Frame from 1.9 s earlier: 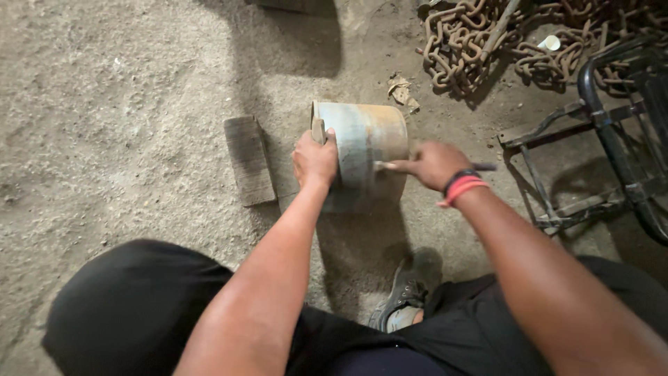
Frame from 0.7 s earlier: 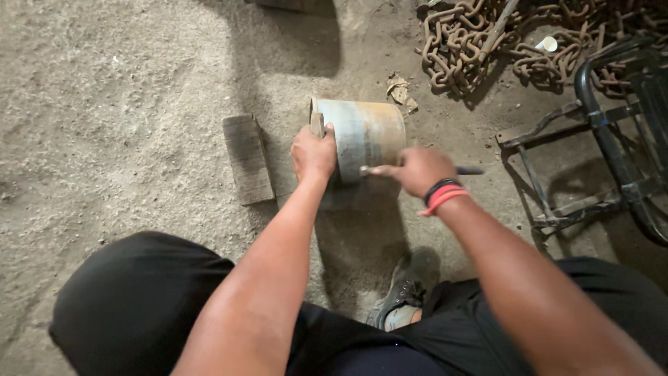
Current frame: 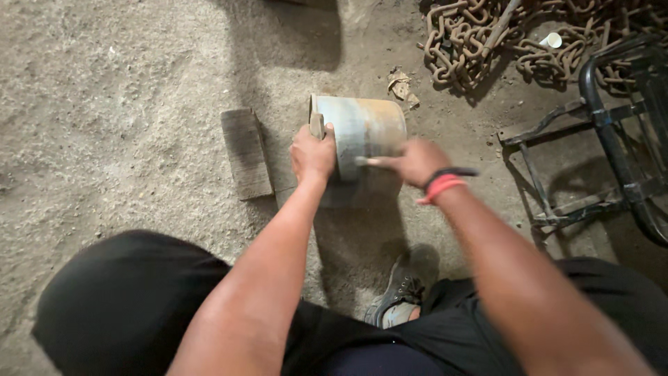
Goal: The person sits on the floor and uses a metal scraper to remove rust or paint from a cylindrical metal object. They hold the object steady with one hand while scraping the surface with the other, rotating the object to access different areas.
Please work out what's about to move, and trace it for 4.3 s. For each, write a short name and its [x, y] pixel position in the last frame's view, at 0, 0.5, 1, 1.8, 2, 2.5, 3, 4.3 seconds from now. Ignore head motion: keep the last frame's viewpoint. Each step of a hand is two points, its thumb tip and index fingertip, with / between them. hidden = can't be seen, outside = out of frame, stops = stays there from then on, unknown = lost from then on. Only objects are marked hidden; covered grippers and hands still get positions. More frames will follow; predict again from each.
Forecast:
long metal scraper: [411, 166] [400, 155] [425, 146] [418, 152] [422, 149] [413, 151] [437, 157] [442, 151]
small grey-brown block: [317, 126] [317, 136] [317, 142] [319, 147] stops
left hand: [331, 124]/[317, 133] [331, 132]/[316, 143] [329, 136]/[316, 147] [331, 139]/[317, 151] stops
right hand: [369, 166]/[400, 172] [365, 147]/[397, 155] [381, 143]/[411, 149] [376, 152]/[409, 161] [381, 148]/[410, 150] [373, 150]/[404, 158] [392, 154]/[424, 160] [398, 150]/[428, 160]

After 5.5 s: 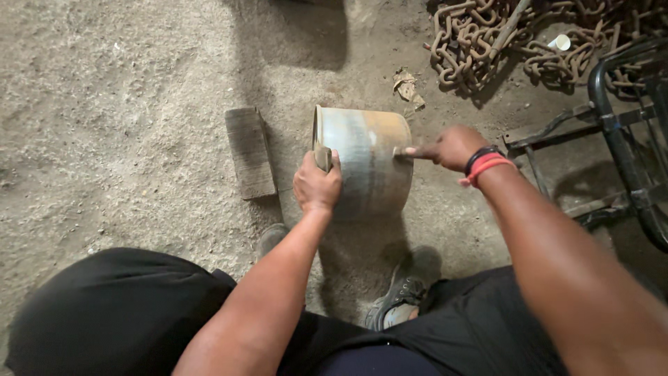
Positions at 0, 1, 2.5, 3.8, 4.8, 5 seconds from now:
rusty metal cylinder: [363, 162] [362, 162] [356, 159] [344, 150] [350, 155] [349, 153]
long metal scraper: [448, 157] [407, 167] [447, 168] [438, 168] [416, 167] [453, 163]
small grey-brown block: [324, 159] [321, 150] [314, 141] [291, 107] [305, 117] [305, 115]
left hand: [335, 151]/[322, 162] [334, 145]/[322, 152] [329, 138]/[316, 149] [308, 113]/[310, 121] [323, 118]/[305, 128] [323, 119]/[307, 127]
right hand: [408, 153]/[436, 165] [365, 164]/[398, 168] [409, 168]/[440, 182] [400, 159]/[429, 173] [377, 168]/[408, 172] [412, 163]/[441, 169]

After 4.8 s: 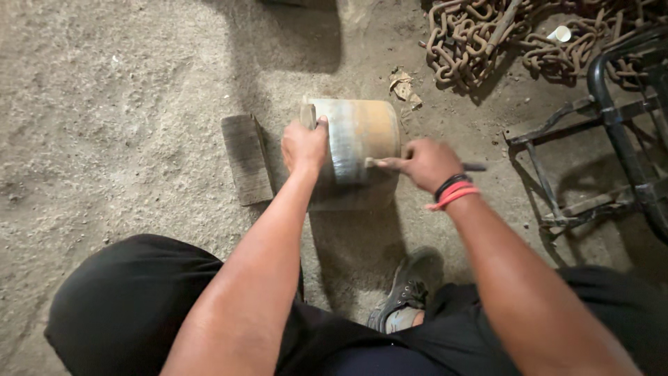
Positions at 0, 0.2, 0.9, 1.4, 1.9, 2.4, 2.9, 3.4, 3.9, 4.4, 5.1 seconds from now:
long metal scraper: [420, 164] [457, 158] [420, 159] [416, 158] [418, 159] [410, 156] [402, 157] [421, 151] [440, 145] [435, 144] [432, 146]
small grey-brown block: [308, 117] [307, 115] [307, 123] [306, 121] [307, 123] [308, 126] [310, 129] [312, 130] stops
left hand: [325, 117]/[308, 128] [325, 119]/[310, 127] [325, 123]/[308, 133] [324, 122]/[307, 133] [325, 123]/[309, 134] [325, 126]/[308, 135] [327, 128]/[311, 140] stops
right hand: [380, 166]/[412, 169] [415, 159]/[445, 166] [383, 157]/[414, 163] [378, 155]/[411, 163] [379, 152]/[414, 165] [374, 151]/[404, 161] [364, 153]/[391, 159] [375, 151]/[407, 156] [391, 142]/[421, 145] [391, 147]/[425, 153] [389, 146]/[426, 152]

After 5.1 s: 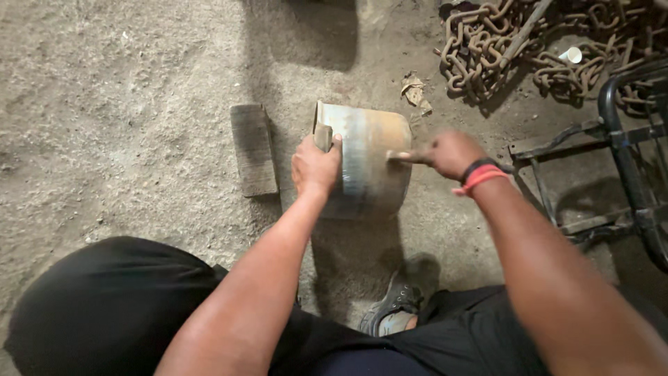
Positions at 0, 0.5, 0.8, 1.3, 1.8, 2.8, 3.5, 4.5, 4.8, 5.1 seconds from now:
long metal scraper: [443, 161] [440, 156] [436, 158] [439, 159] [415, 160] [442, 173] [449, 158] [449, 162] [430, 157] [433, 160]
small grey-brown block: [323, 138] [324, 138] [325, 141] [327, 139] [328, 142] [323, 145] [325, 147] stops
left hand: [340, 137]/[322, 144] [339, 136]/[321, 143] [342, 139]/[323, 148] [343, 138]/[323, 148] [344, 140]/[325, 148] [340, 143]/[322, 153] [341, 145]/[322, 153] [339, 149]/[321, 160] stops
right hand: [399, 158]/[435, 166] [397, 157]/[434, 166] [393, 156]/[426, 166] [396, 161]/[431, 170] [379, 155]/[411, 163] [403, 168]/[439, 179] [406, 158]/[439, 167] [398, 154]/[435, 166] [383, 156]/[420, 165] [390, 157]/[427, 161]

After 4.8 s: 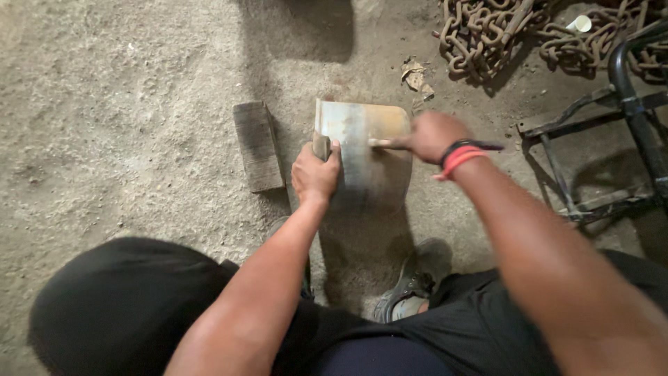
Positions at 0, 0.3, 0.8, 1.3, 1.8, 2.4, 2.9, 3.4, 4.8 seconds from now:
long metal scraper: [428, 144] [432, 147] [443, 147] [409, 148] [432, 138] [433, 142] [424, 169] [412, 163] [438, 156]
small grey-brown block: [322, 147] [323, 145] [323, 145] [325, 147] [325, 147] [325, 145] [309, 119] [318, 118] [318, 118]
left hand: [337, 140]/[321, 152] [339, 140]/[321, 153] [338, 141]/[323, 153] [341, 142]/[324, 153] [340, 143]/[324, 153] [339, 140]/[322, 151] [333, 122]/[322, 125] [336, 126]/[318, 132] [335, 126]/[316, 131]
right hand: [380, 146]/[419, 152] [387, 146]/[426, 148] [393, 147]/[430, 153] [374, 142]/[404, 149] [384, 138]/[418, 143] [387, 141]/[422, 148] [382, 161]/[412, 169] [372, 164]/[403, 162] [389, 156]/[424, 155]

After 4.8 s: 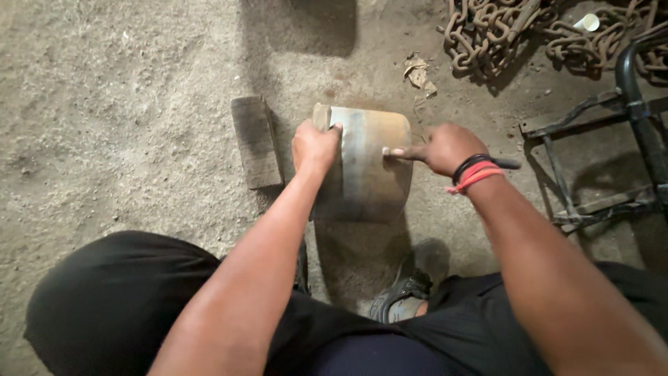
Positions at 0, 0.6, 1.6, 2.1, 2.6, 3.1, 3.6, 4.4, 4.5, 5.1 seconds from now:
long metal scraper: [443, 158] [425, 167] [467, 166] [414, 154] [421, 152] [424, 168] [433, 166] [436, 163] [427, 161] [411, 169]
right hand: [394, 157]/[429, 156] [380, 160]/[418, 164] [420, 159]/[458, 165] [362, 164]/[400, 137] [369, 157]/[410, 137] [378, 174]/[409, 158] [393, 158]/[416, 166] [395, 162]/[427, 167] [389, 160]/[420, 166] [373, 168]/[404, 169]

